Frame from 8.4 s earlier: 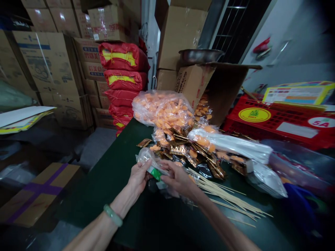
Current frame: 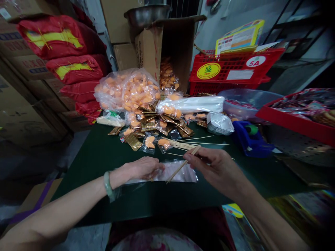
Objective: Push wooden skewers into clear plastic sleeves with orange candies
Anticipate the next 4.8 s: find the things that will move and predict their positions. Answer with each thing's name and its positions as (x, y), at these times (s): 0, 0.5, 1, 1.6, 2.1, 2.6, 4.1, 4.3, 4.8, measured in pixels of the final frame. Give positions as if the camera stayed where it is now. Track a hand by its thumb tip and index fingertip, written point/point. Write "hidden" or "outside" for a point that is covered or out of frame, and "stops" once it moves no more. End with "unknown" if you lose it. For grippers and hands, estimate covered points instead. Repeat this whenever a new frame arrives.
banded stack of clear sleeves: (160, 172) (158, 172) (156, 172) (160, 172) (151, 175) (152, 175) (145, 178) stops
small bunch of wooden skewers: (183, 164) (195, 162) (198, 160) (198, 159) (175, 168) (237, 158) (129, 152) (128, 163) (133, 174)
clear plastic sleeve: hidden (176, 168) (178, 167) (179, 167) (167, 174) (224, 161) (127, 153) (127, 164) (133, 174)
left hand: (154, 174)/(161, 173) (154, 172)/(159, 173) (161, 168)/(158, 173) (161, 167)/(160, 173) (169, 169)/(173, 168) (155, 176)/(156, 170) (136, 114)/(142, 116) (142, 119)/(153, 122) (155, 137)/(166, 141)
right hand: (188, 155)/(190, 166) (204, 157)/(203, 161) (208, 154)/(207, 159) (208, 152)/(208, 159) (174, 164)/(170, 168) (245, 154)/(246, 159) (148, 99)/(144, 99) (144, 116)/(141, 117) (191, 108)/(189, 118)

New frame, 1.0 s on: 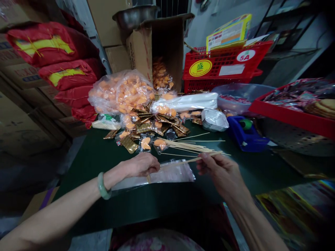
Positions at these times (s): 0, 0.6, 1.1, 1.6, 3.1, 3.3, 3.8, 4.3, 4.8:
banded stack of clear sleeves: (152, 175) (155, 175) (145, 179) (149, 178) (140, 182) stops
small bunch of wooden skewers: (191, 160) (191, 159) (169, 169) (229, 156) (116, 159) (115, 170) (122, 181) (129, 157) (144, 182)
clear plastic sleeve: (173, 168) (174, 168) (161, 176) (218, 159) (115, 160) (114, 172) (122, 181) (127, 159) (141, 182)
left hand: (156, 170)/(154, 176) (156, 170)/(155, 176) (163, 171)/(168, 170) (151, 178)/(152, 172) (122, 119)/(129, 121) (126, 125)/(139, 126) (141, 142)/(153, 145) (135, 118)/(139, 118) (143, 137)/(146, 137)
right hand: (201, 154)/(200, 158) (199, 152)/(201, 158) (167, 166)/(164, 170) (236, 151)/(239, 156) (130, 104)/(128, 105) (128, 122)/(127, 123) (175, 111)/(175, 120) (224, 169)/(218, 153) (153, 141)/(156, 134)

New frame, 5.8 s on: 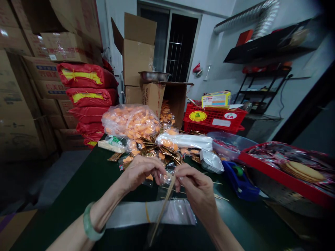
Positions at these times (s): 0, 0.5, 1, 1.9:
small bunch of wooden skewers: (163, 208) (156, 197) (155, 198) (154, 198)
clear plastic sleeve: (162, 208) (155, 197) (153, 198) (152, 200)
left hand: (158, 166)/(168, 176) (161, 174)/(160, 163) (158, 172)/(162, 164) (153, 165)/(153, 177)
right hand: (178, 176)/(177, 179) (167, 174)/(170, 164) (156, 178)/(155, 176) (156, 165)/(159, 162)

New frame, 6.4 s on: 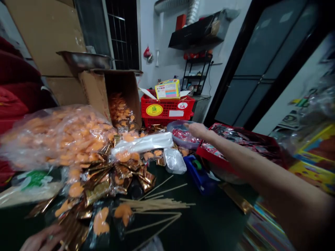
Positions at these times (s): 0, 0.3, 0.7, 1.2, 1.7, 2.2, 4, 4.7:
banded stack of clear sleeves: (149, 245) outside outside outside outside outside outside hidden
small bunch of wooden skewers: hidden hidden hidden hidden (162, 194) (174, 219) outside outside
right hand: (188, 121)/(186, 126) (160, 224)/(157, 225) (146, 249)/(146, 250) (167, 223)/(160, 219) (161, 190)/(164, 195) (181, 213)/(181, 213) outside outside

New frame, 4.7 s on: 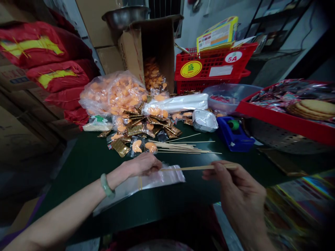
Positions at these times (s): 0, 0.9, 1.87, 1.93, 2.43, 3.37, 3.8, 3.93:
banded stack of clear sleeves: hidden (139, 184) (129, 189) stops
small bunch of wooden skewers: (202, 167) (159, 171) (134, 165) (127, 165) (100, 171) (111, 195) (116, 184) (125, 199)
clear plastic sleeve: hidden (151, 177) (132, 174) (124, 174) (100, 170) (107, 196) (114, 184) (123, 197)
right hand: (218, 165)/(215, 166) (167, 164)/(166, 167) (134, 149)/(139, 140) (128, 147)/(131, 134) (117, 122)/(115, 122) (188, 135)/(190, 144) unknown

